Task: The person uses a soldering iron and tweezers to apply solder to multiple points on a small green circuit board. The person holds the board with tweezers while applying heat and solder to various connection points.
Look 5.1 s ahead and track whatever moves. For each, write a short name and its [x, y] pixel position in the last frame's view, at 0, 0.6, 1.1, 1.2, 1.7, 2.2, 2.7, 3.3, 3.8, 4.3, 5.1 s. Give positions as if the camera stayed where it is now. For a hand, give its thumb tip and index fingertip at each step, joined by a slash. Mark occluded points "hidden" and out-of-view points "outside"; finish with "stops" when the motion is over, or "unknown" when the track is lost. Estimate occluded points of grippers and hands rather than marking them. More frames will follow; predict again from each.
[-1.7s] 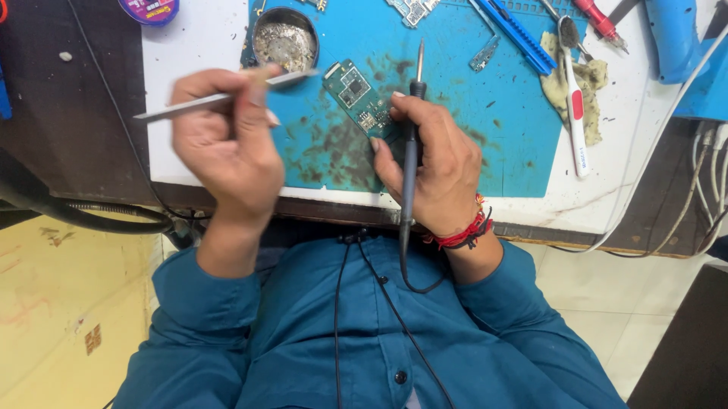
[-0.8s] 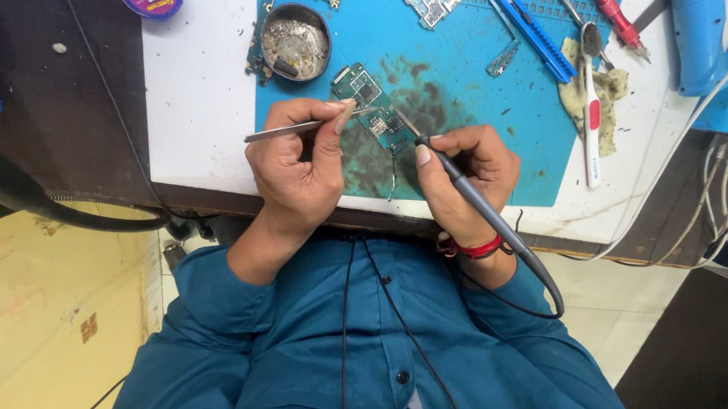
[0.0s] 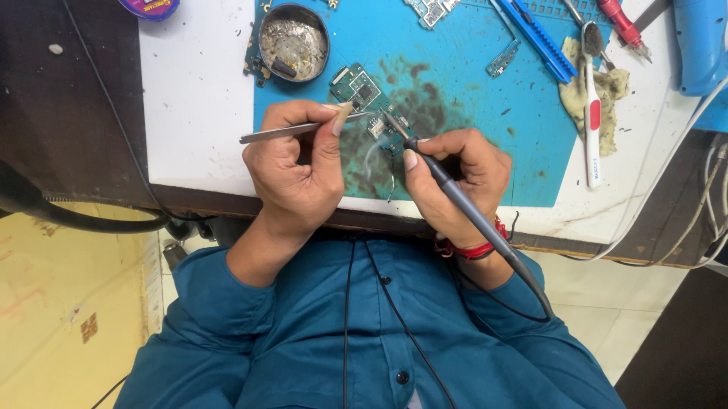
grey soldering iron: [447, 185] [457, 174] [467, 167] [465, 168] [458, 166] [458, 166] [460, 166] [429, 180] [463, 177] [450, 186] [445, 187]
metal tweezers: [305, 128] [299, 123] [298, 123] [297, 125] [303, 124] [303, 125] [301, 127] [322, 95] [296, 129] [302, 128] [303, 129]
left hand: [339, 118]/[329, 111] [333, 114]/[321, 108] [333, 113]/[322, 113] [333, 114]/[321, 112] [335, 116]/[323, 110] [335, 116]/[323, 110] [334, 118]/[322, 116] [334, 87]/[324, 78] [326, 120]/[312, 113] [334, 118]/[321, 114] [333, 119]/[322, 113]
right hand: [410, 151]/[427, 146] [417, 141]/[434, 123] [423, 140]/[432, 128] [425, 138]/[431, 133] [417, 139]/[424, 131] [418, 139]/[424, 133] [421, 136]/[427, 126] [405, 143]/[407, 129] [427, 143]/[442, 130] [411, 153]/[425, 153] [405, 156]/[420, 156]

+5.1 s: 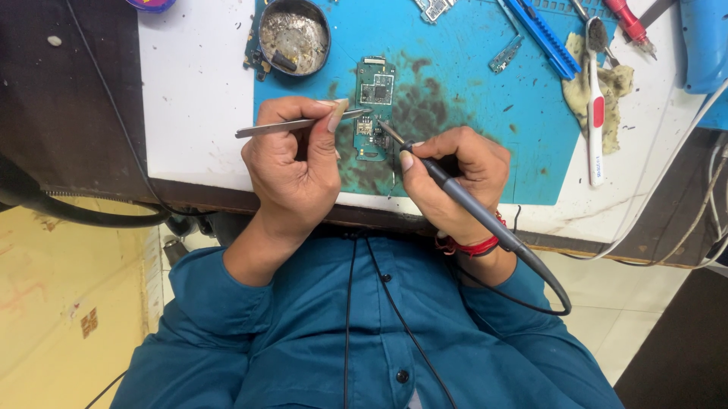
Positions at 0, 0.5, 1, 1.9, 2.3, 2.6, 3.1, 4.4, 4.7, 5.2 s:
grey soldering iron: [448, 185] [448, 185] [448, 185] [449, 182] [471, 164] [465, 167] [461, 168] [461, 167] [462, 168] [463, 174]
right hand: [407, 153]/[422, 152] [407, 154]/[421, 152] [407, 153]/[421, 151] [409, 150]/[421, 147] [429, 138]/[436, 129] [423, 141]/[431, 138] [420, 142]/[428, 139] [420, 143]/[426, 139] [419, 143]/[427, 139] [420, 147]/[432, 144]

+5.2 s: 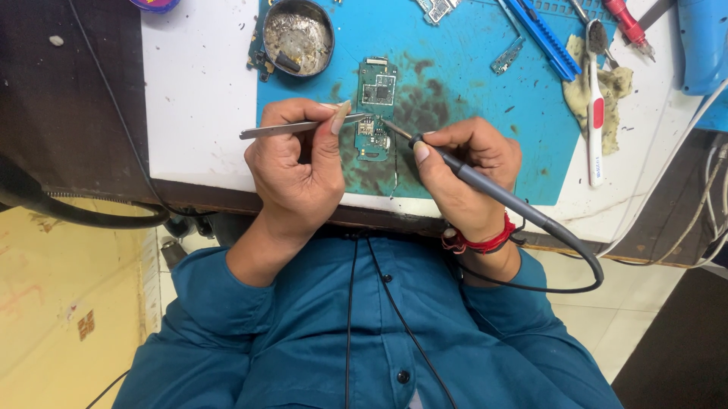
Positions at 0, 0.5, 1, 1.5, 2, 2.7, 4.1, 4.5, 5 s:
grey soldering iron: [464, 173] [461, 172] [461, 172] [462, 171] [471, 167] [438, 150] [452, 189] [444, 191] [443, 190]
metal tweezers: [305, 126] [305, 126] [306, 126] [306, 125] [299, 124] [288, 127] [316, 124] [319, 126] [312, 123]
left hand: [338, 117]/[326, 112] [337, 116]/[325, 111] [338, 116]/[326, 111] [338, 116]/[326, 111] [332, 114]/[319, 109] [313, 118]/[296, 112] [345, 115]/[337, 109] stops
right hand: [422, 146]/[433, 143] [421, 146]/[430, 144] [420, 147]/[428, 144] [421, 146]/[429, 144] [432, 136]/[438, 128] [424, 125]/[429, 93] [419, 159]/[434, 150] [410, 160]/[426, 152] [409, 160]/[424, 153]

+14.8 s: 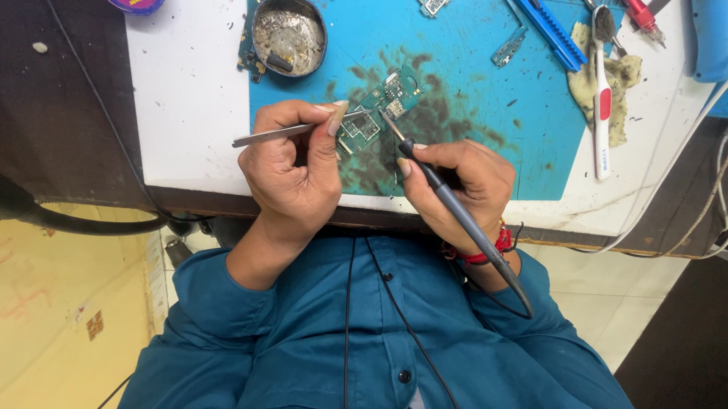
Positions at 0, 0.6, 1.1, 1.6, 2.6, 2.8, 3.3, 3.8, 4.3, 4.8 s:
grey soldering iron: [441, 190] [442, 191] [441, 192] [442, 195] [481, 202] [470, 194] [418, 156] [447, 162] [443, 184] [439, 181]
metal tweezers: [303, 128] [302, 129] [303, 129] [303, 129] [305, 138] [319, 162] [284, 151] [284, 138] [314, 129] [315, 131]
left hand: [334, 119]/[322, 113] [333, 118]/[321, 112] [335, 118]/[323, 112] [334, 119]/[322, 113] [334, 133]/[319, 126] [339, 160]/[327, 148] [312, 137]/[300, 124] [333, 130]/[331, 117] [352, 117]/[345, 107] [353, 119]/[347, 108]
right hand: [407, 162]/[420, 152] [405, 162]/[419, 154] [403, 163]/[417, 155] [405, 164]/[419, 156] [449, 160]/[457, 144] [441, 149]/[447, 129] [377, 144]/[405, 91] [414, 137]/[428, 97] [406, 150]/[422, 144] [401, 147]/[418, 142]

